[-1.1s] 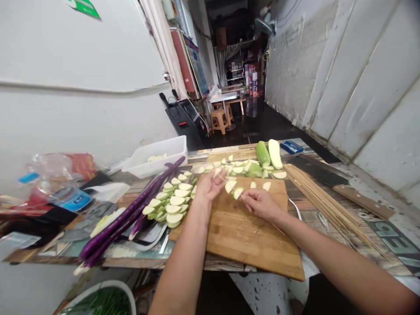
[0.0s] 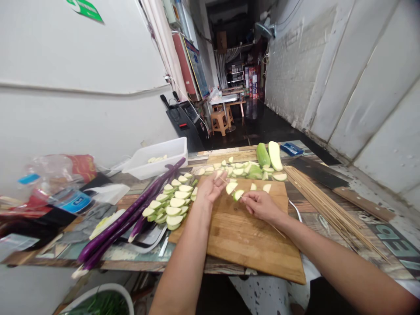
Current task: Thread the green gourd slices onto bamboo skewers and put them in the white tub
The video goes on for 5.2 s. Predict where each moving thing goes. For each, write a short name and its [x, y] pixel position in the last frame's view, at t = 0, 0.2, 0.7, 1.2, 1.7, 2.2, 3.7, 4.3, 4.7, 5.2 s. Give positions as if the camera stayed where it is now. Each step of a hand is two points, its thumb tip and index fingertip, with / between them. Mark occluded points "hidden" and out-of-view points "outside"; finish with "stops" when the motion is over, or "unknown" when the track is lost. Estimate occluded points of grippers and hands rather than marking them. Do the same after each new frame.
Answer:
bamboo skewer with gourd slices: [238, 194] [239, 194] [239, 194] [237, 193] [238, 193] [240, 191] [237, 188] [237, 187] [234, 190] [250, 177]
left hand: [217, 173]/[217, 171] [218, 173]/[217, 172] [221, 174]/[222, 172] [222, 173]/[223, 172] [224, 173]/[223, 173] [225, 174]/[225, 173] [229, 173]/[232, 174] [231, 172]/[234, 174] [224, 172]/[228, 170] [227, 176]/[227, 171]
right hand: [243, 199]/[245, 207] [243, 199]/[243, 206] [243, 199]/[248, 208] [243, 197]/[244, 207] [243, 196]/[244, 206] [244, 196]/[247, 205] [243, 196]/[247, 207] [245, 195]/[247, 205] [244, 198]/[248, 209] [255, 184]/[255, 194]

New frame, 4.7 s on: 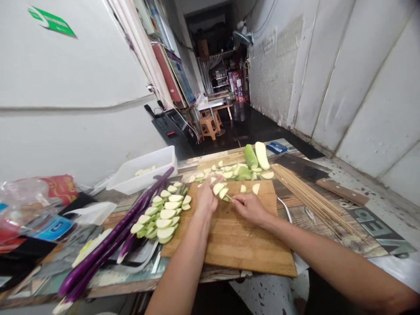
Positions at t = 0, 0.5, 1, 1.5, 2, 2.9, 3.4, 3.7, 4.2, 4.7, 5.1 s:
bamboo skewer with gourd slices: [223, 193] [238, 179] [241, 179] [222, 190] [221, 194] [221, 193] stops
left hand: [212, 177]/[216, 175] [216, 180]/[215, 176] [219, 184]/[218, 181] [202, 177]/[202, 176] [198, 178]/[200, 177] [200, 179]/[201, 177] [202, 178]/[202, 178] [203, 178]/[203, 178] [204, 179]/[204, 178] [207, 178]/[206, 177] [208, 179]/[208, 177]
right hand: [234, 201]/[239, 211] [243, 185]/[244, 195] [244, 185]/[245, 195] [234, 200]/[232, 205] [234, 203]/[236, 211] [234, 202]/[236, 212] [234, 203]/[237, 212] [234, 203]/[236, 211] [234, 201]/[233, 209] [234, 201]/[234, 209] [233, 201]/[237, 210]

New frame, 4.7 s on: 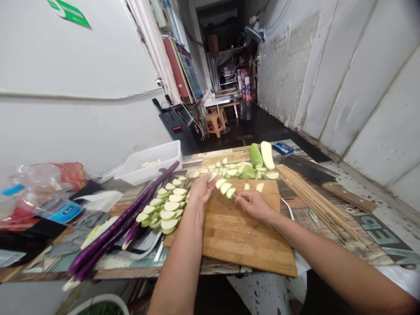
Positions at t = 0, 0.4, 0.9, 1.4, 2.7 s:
bamboo skewer with gourd slices: [228, 190] [228, 190] [228, 188] [228, 188] [234, 181]
right hand: [237, 198]/[237, 206] [236, 198]/[240, 207] [238, 198]/[237, 205] [239, 197]/[237, 204] [241, 189]/[243, 199]

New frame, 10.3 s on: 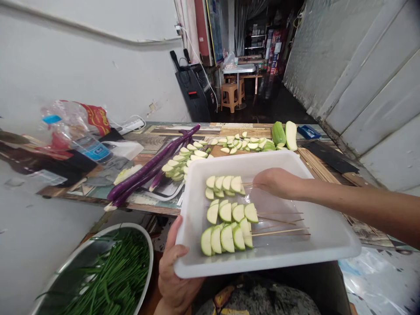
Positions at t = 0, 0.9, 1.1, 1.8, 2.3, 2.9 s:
bamboo skewer with gourd slices: [233, 212] [234, 207] [233, 206] [230, 207] [229, 208] [221, 195]
right hand: [256, 183]/[261, 190] [262, 212]/[266, 220] [266, 211]/[265, 216] [259, 201]/[263, 207] [271, 222]/[272, 234] [260, 194]/[265, 205]

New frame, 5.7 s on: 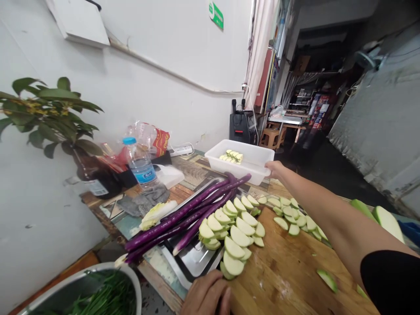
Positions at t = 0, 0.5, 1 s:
white plastic tub: [240, 160] [260, 158] [288, 156]

